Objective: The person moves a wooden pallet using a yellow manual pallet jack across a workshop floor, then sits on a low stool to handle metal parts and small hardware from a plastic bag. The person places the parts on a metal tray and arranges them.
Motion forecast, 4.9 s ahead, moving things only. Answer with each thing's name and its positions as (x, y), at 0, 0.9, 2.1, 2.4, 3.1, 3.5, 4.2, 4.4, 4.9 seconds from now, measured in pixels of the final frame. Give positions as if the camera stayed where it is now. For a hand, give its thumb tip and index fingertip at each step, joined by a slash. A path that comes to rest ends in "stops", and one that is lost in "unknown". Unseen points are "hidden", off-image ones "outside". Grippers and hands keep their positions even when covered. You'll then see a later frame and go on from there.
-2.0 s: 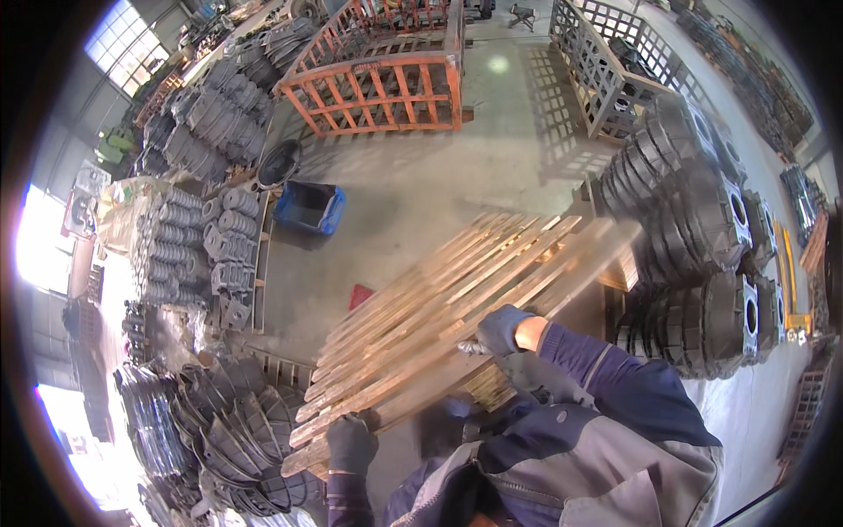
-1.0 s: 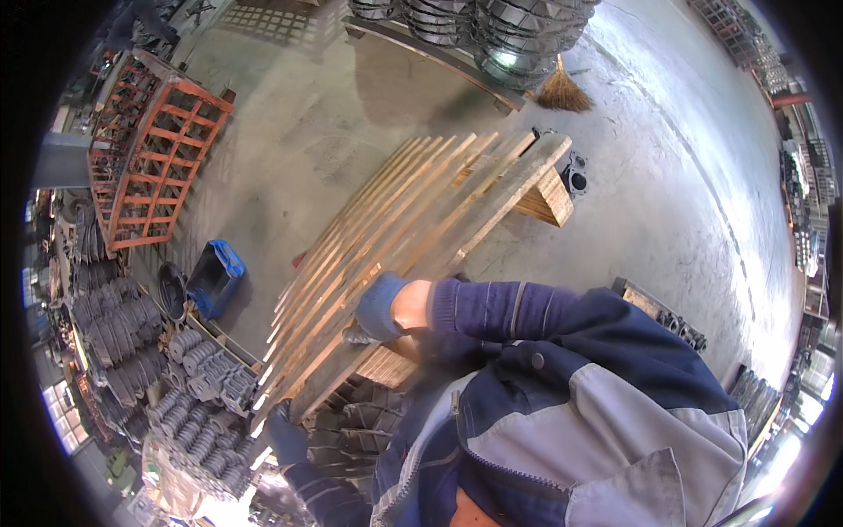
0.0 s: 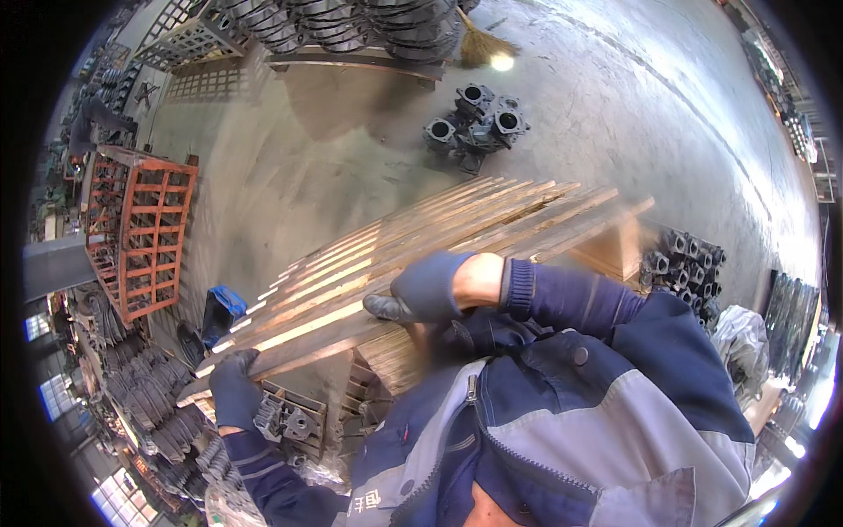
wooden pallet: (402, 257) (555, 187) (640, 112) (663, 76) outside outside outside outside outside
left hand: (252, 375)/(252, 355) (438, 255)/(444, 240) (564, 271)/(549, 260) (648, 197)/(633, 186) (668, 49)/(658, 44) (663, 3)/(655, 0) outside outside outside
right hand: (369, 301)/(410, 305) (698, 116)/(674, 115) (667, 37)/(653, 42) (661, 10)/(653, 17) outside outside outside outside outside

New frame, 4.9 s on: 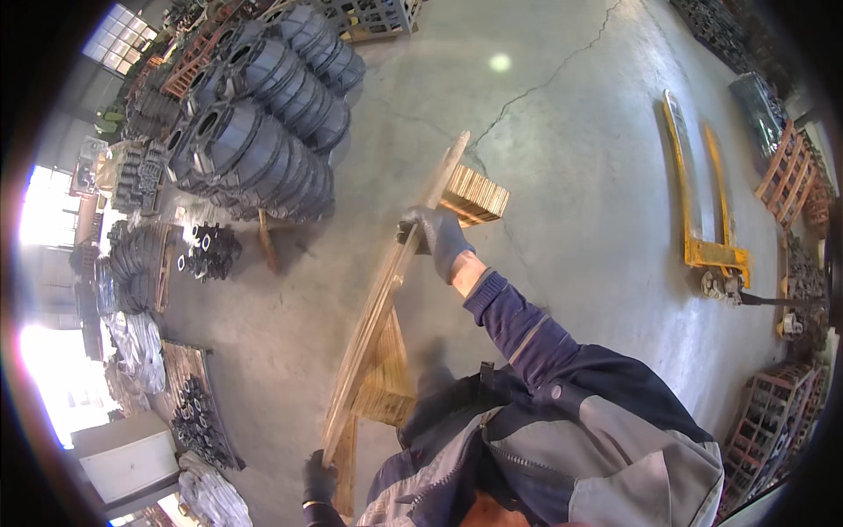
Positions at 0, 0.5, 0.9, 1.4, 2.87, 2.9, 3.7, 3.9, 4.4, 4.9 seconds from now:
wooden pallet: (379, 310) (475, 192) (539, 97) (620, 54) (699, 106) (699, 109) (700, 125) (701, 125) (709, 124) (709, 127)
left hand: (331, 466)/(327, 456) (449, 378)/(439, 372) (520, 215)/(504, 210) (614, 70)/(604, 66) (723, 98)/(721, 95) (724, 102)/(722, 99) (729, 133)/(727, 132) (729, 137)/(726, 136) (725, 135)/(721, 134) (721, 138)/(717, 135)
right hand: (407, 212)/(401, 218) (497, 87)/(498, 93) (577, 28)/(574, 29) (662, 22)/(661, 22) (767, 136)/(764, 135) (769, 141)/(766, 140) (760, 168)/(760, 170) (761, 172)/(758, 173) (772, 186)/(769, 191) (761, 214)/(756, 219)

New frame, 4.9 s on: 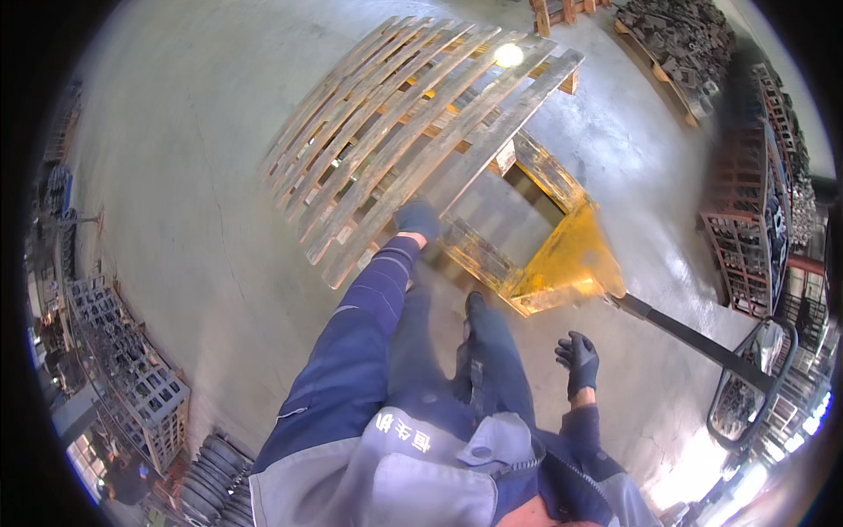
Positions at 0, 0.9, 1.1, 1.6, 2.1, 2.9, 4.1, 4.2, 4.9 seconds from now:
wooden pallet: (402, 125) (439, 190) (453, 205) (453, 205) (657, 414) (704, 428) (721, 411) (721, 411) (708, 420)
yellow manual pallet jack: (569, 261) (569, 261) (569, 261) (565, 288) (589, 260) (589, 281) (593, 277) (592, 275) (586, 280)
left hand: (431, 215)/(421, 207) (508, 361)/(496, 343) (642, 407)/(640, 388) (747, 420)/(767, 415) (750, 392)/(747, 387) (686, 428)/(684, 430) (678, 425)/(677, 426) stops
right hand: (575, 335)/(571, 334) (628, 371)/(626, 367) (684, 352)/(680, 346) (777, 325)/(784, 311) (798, 260)/(796, 239) (730, 373)/(724, 373) (717, 378)/(718, 370) stops

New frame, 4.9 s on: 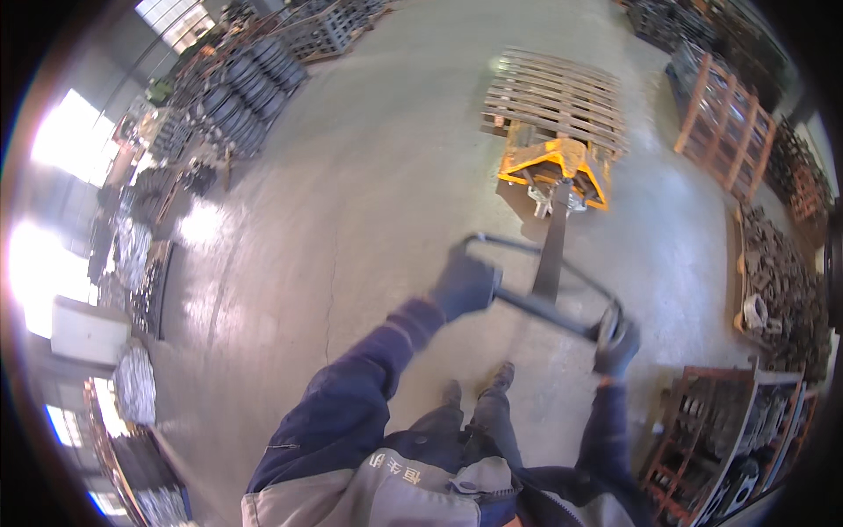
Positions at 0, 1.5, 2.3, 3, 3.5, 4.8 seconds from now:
wooden pallet: (556, 99) (569, 71) (582, 4) outside outside outside
yellow manual pallet jack: (558, 165) (557, 162) (571, 118) (583, 71) (583, 39) outside
left hand: (486, 289)/(480, 294) (542, 100)/(536, 91) (563, 20)/(563, 12) outside outside outside
right hand: (602, 322)/(607, 326) (695, 152)/(681, 153) (692, 70)/(691, 76) (680, 29)/(671, 32) outside outside

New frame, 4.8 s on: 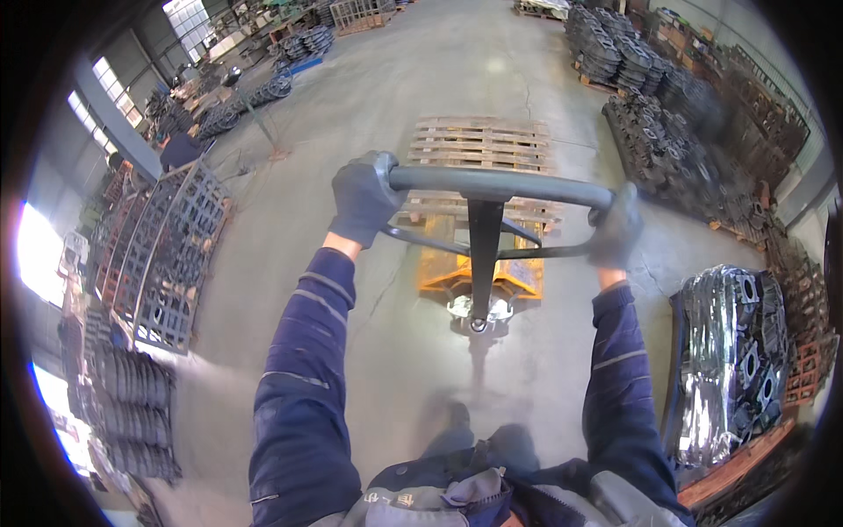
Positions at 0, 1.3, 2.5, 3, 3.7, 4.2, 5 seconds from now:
wooden pallet: (481, 161) (482, 5) outside outside outside outside outside
yellow manual pallet jack: (481, 273) (487, 26) outside outside outside outside outside
left hand: (402, 175)/(395, 166) (469, 8)/(466, 5) outside outside outside outside outside
right hand: (629, 185)/(603, 201) (541, 6)/(536, 12) outside outside outside outside outside

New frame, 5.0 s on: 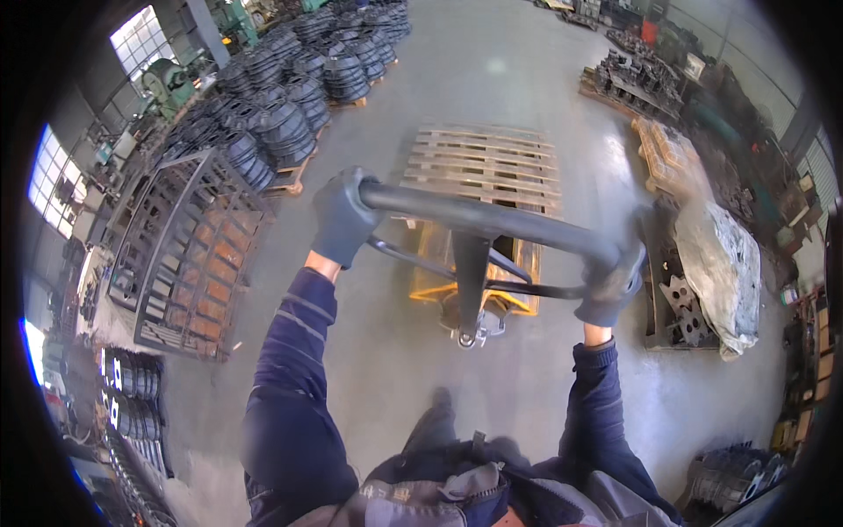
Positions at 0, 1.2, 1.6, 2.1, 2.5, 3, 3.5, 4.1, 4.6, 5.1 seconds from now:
wooden pallet: (483, 169) (488, 4) outside outside outside outside outside stops
yellow manual pallet jack: (474, 287) (490, 24) (496, 12) outside outside outside outside stops
left hand: (378, 197)/(373, 185) (470, 13)/(468, 9) (476, 3)/outside outside outside outside outside outside stops
right hand: (637, 243)/(606, 248) (550, 13)/(540, 20) (542, 4)/(534, 9) outside outside outside outside stops

